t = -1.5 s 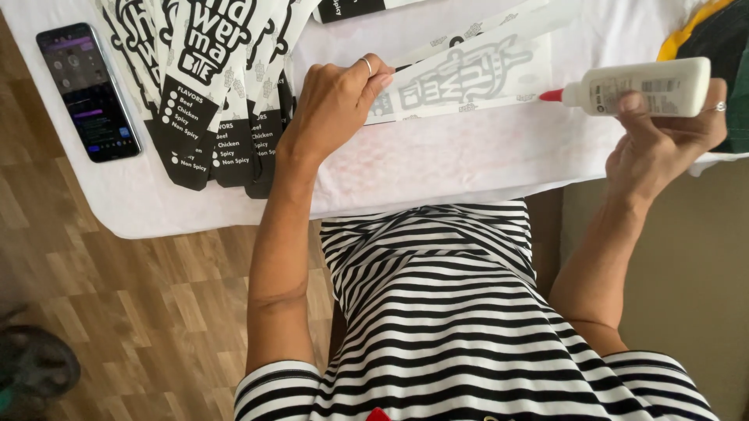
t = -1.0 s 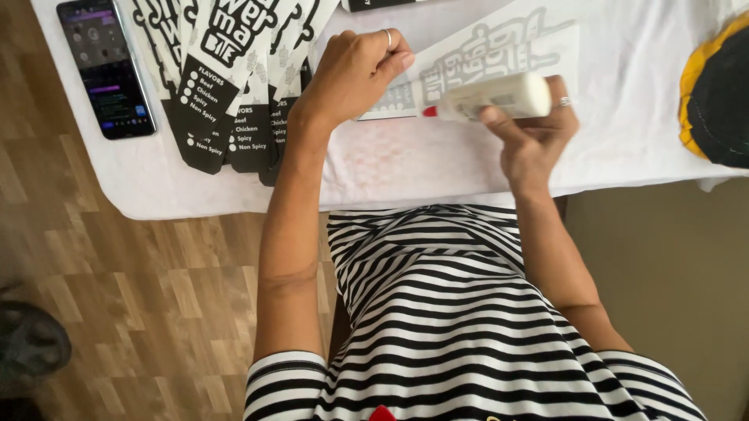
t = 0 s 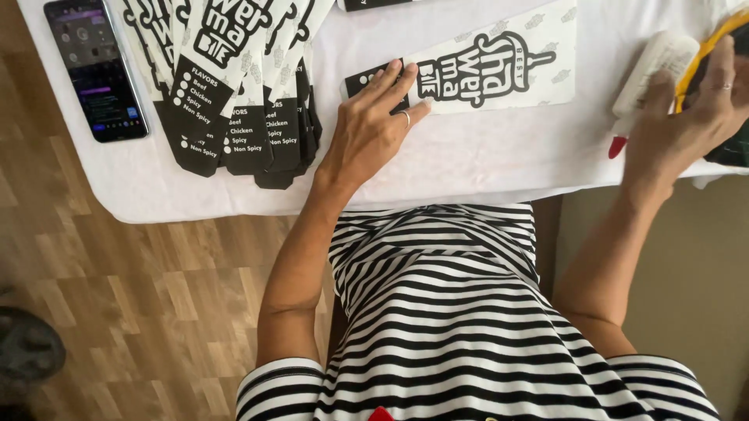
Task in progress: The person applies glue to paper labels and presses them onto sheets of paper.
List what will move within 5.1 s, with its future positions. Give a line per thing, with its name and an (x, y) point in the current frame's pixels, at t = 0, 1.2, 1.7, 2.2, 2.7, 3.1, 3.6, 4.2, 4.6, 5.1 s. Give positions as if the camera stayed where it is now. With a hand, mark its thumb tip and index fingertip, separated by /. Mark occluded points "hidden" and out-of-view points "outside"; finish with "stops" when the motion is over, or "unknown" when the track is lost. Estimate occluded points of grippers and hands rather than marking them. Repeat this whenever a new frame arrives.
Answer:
white glue bottle with red tip: (651, 82) (655, 84) (655, 84) (655, 84) (655, 84) (655, 84) (645, 84) (588, 102) (566, 98) (681, 92)
printed shawarma paper wrapper: (470, 72) (469, 70) (469, 68) (475, 71) (466, 74) (141, 42) (207, 45) stops
printed shawarma paper wrapper: hidden outside outside outside outside (466, 70) (464, 76) (471, 69) (475, 78) (476, 82)
left hand: (417, 108)/(424, 106) (407, 139)/(421, 109) (426, 94)/(417, 91) (430, 110)/(407, 57) (412, 113)/(401, 91) (102, 83)/(85, 63) (354, 88)/(342, 65) (402, 98)/(406, 111) (407, 91)/(403, 90) (404, 91)/(399, 94)
right hand: (661, 77)/(729, 39) (450, 158)/(463, 98) (469, 88)/(478, 57) (556, 27)/outside outside (494, 98)/(487, 79) (612, 93)/(683, 71) (582, 119)/(630, 110) (552, 105)/(585, 95) (663, 98)/(721, 70)

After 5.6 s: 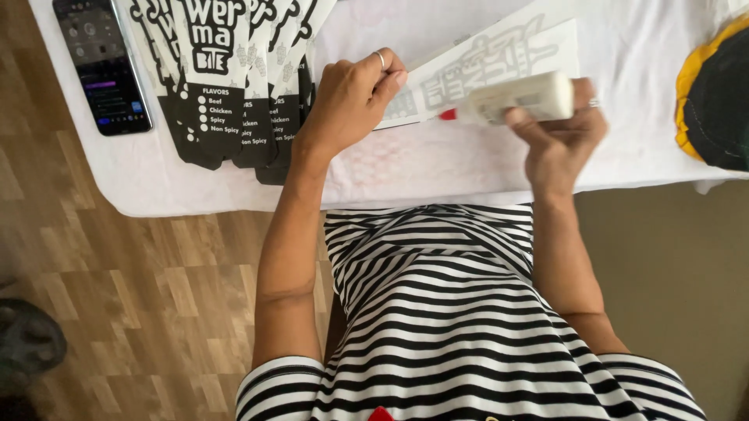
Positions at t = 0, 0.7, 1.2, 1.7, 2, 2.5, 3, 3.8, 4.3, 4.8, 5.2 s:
white glue bottle with red tip: (515, 101) (608, 84) (674, 103) (674, 103) (674, 103) (674, 103) (668, 100) (611, 119) (553, 109) (684, 109) (565, 100)
printed shawarma paper wrapper: (477, 72) (472, 69) (471, 73) (476, 67) (404, 36) (237, 22) (237, 34) (229, 32) stops
printed shawarma paper wrapper: hidden hidden hidden hidden outside (482, 55) (479, 67) (480, 71) (483, 66) (487, 78) (487, 71)
left hand: (397, 72)/(389, 86) (421, 136)/(426, 105) (429, 120)/(420, 114) (430, 118)/(402, 77) (321, 100)/(305, 88) (258, 79)/(209, 49) (264, 56)/(200, 64) (423, 114)/(424, 97) (414, 89)/(416, 77) (411, 79)/(404, 80) (407, 68)/(396, 77)
right hand: (509, 114)/(537, 105) (615, 84)/(657, 58) (440, 149)/(458, 97) (577, 80)/(609, 43) outside (526, 83)/(513, 65) (628, 121)/(708, 92) (603, 126)/(671, 98) (532, 115)/(570, 101) (662, 112)/(720, 116) (550, 114)/(596, 102)

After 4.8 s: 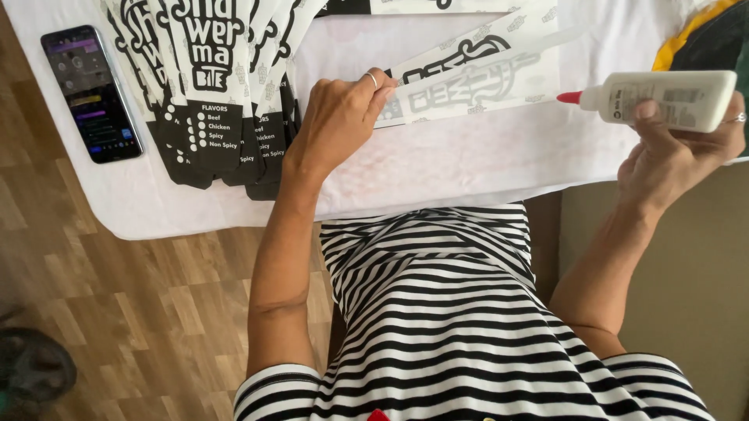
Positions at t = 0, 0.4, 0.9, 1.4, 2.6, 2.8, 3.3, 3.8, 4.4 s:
white glue bottle with red tip: (658, 99) (541, 99) (396, 109) (627, 100) (645, 102) (645, 102) (645, 102) (641, 103) (630, 99)
printed shawarma paper wrapper: (466, 82) (465, 75) (472, 68) (456, 75) (450, 83) (452, 83) (228, 87) (193, 54) (188, 62)
printed shawarma paper wrapper: (427, 5) (427, 5) (427, 5) (427, 5) (427, 5) outside (450, 34) (447, 95) (446, 97)
left hand: (390, 88)/(383, 89) (385, 78)/(376, 87) (386, 74)/(380, 83) (411, 145)/(419, 104) (425, 126)/(382, 92) (428, 125)/(379, 87) (206, 133)/(192, 128) (253, 73)/(232, 59) (404, 137)/(402, 118)
right hand: (639, 104)/(695, 103) (529, 112)/(573, 98) (391, 120)/(426, 116) (636, 87)/(669, 58) (470, 13)/outside (463, 18)/outside (495, 59)/(458, 34) (624, 97)/(682, 67) (622, 108)/(673, 88)

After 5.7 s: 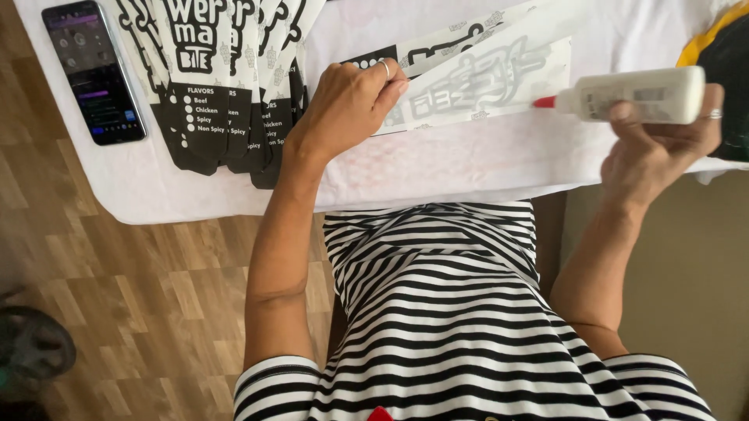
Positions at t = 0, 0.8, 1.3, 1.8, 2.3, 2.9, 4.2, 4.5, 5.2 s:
white glue bottle with red tip: (632, 96) (588, 101) (426, 114) (637, 94) (644, 103) (644, 103) (540, 105) (533, 94) (648, 87)
printed shawarma paper wrapper: (470, 84) (473, 83) (479, 76) (463, 85) (467, 80) (401, 40) (199, 64) stops
printed shawarma paper wrapper: (435, 47) (435, 47) (435, 47) (435, 47) (435, 47) (435, 47) (469, 63) (470, 67) (472, 75)
left hand: (400, 83)/(393, 88) (399, 79)/(394, 86) (402, 72)/(395, 81) (415, 134)/(428, 98) (427, 118)/(414, 82) (351, 97)/(324, 64) (393, 86)/(395, 90) (398, 83)/(392, 78) (392, 73)/(383, 77)
right hand: (615, 104)/(674, 105) (577, 110)/(628, 113) (418, 129)/(452, 115) (634, 81)/(663, 70) (432, 180)/(462, 112) (527, 102)/(558, 49) (530, 117)/(580, 99) (520, 105)/(560, 87) (632, 91)/(684, 102)

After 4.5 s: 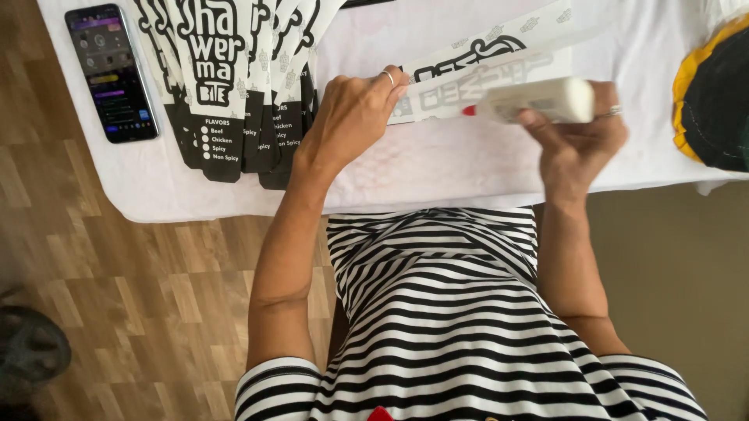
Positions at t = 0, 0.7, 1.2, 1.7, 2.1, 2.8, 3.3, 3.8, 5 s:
white glue bottle with red tip: (535, 102) (646, 97) (456, 106) (582, 95) (645, 111) (645, 111) (645, 111) (645, 111) (681, 114)
printed shawarma paper wrapper: (474, 75) (475, 83) (475, 69) (467, 76) (468, 77) (468, 76) (187, 55) (211, 53) (211, 53)
printed shawarma paper wrapper: hidden hidden hidden hidden hidden hidden (473, 34) (472, 93) (481, 98)
printed shawarma paper wrapper: hidden hidden hidden hidden hidden hidden outside (466, 23) (466, 23)
left hand: (404, 89)/(398, 85) (398, 80)/(390, 83) (393, 69)/(386, 78) (409, 112)/(418, 84) (429, 157)/(436, 105) (437, 118)/(399, 83) (203, 103)/(161, 74) (355, 88)/(327, 57) (406, 98)/(398, 95)
right hand: (522, 112)/(561, 95) (631, 101)/(681, 112) (447, 117)/(481, 106) (580, 96)/(632, 70) (564, 113)/(600, 74) (533, 26)/outside (528, 51)/(499, 38) (619, 122)/(682, 87) (657, 121)/(711, 112)

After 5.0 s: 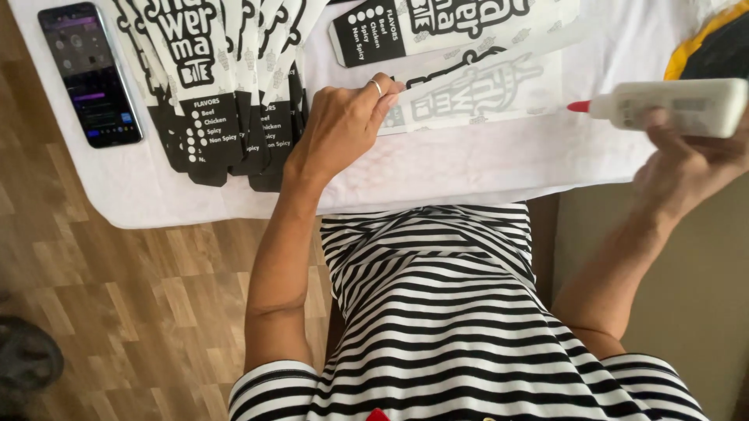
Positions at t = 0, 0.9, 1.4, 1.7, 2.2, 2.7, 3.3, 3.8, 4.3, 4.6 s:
white glue bottle with red tip: (669, 108) (451, 116) (555, 100) (637, 110) stops
printed shawarma paper wrapper: (470, 94) (466, 80) (454, 88) (457, 89) (458, 89) (455, 86) (458, 88) (462, 89) (335, 39) (164, 22)
printed shawarma paper wrapper: (456, 16) (456, 16) (456, 16) (456, 16) (456, 16) (456, 16) (456, 16) (456, 16) (448, 29) (444, 36)
left hand: (395, 95)/(386, 92) (385, 79)/(376, 89) (399, 116)/(401, 111) (406, 128)/(402, 130) (408, 126)/(405, 129) (406, 150)/(414, 124) (416, 116)/(410, 88) (424, 126)/(392, 76) (291, 107)/(271, 84) (180, 86)/(150, 44)
right hand: (646, 114)/(699, 105) (443, 127)/(468, 105) (550, 104)/(596, 83) (654, 91)/(675, 77) (510, 109)/(507, 114) (432, 165)/(435, 121) (448, 110)/(450, 79) (546, 28)/outside unknown

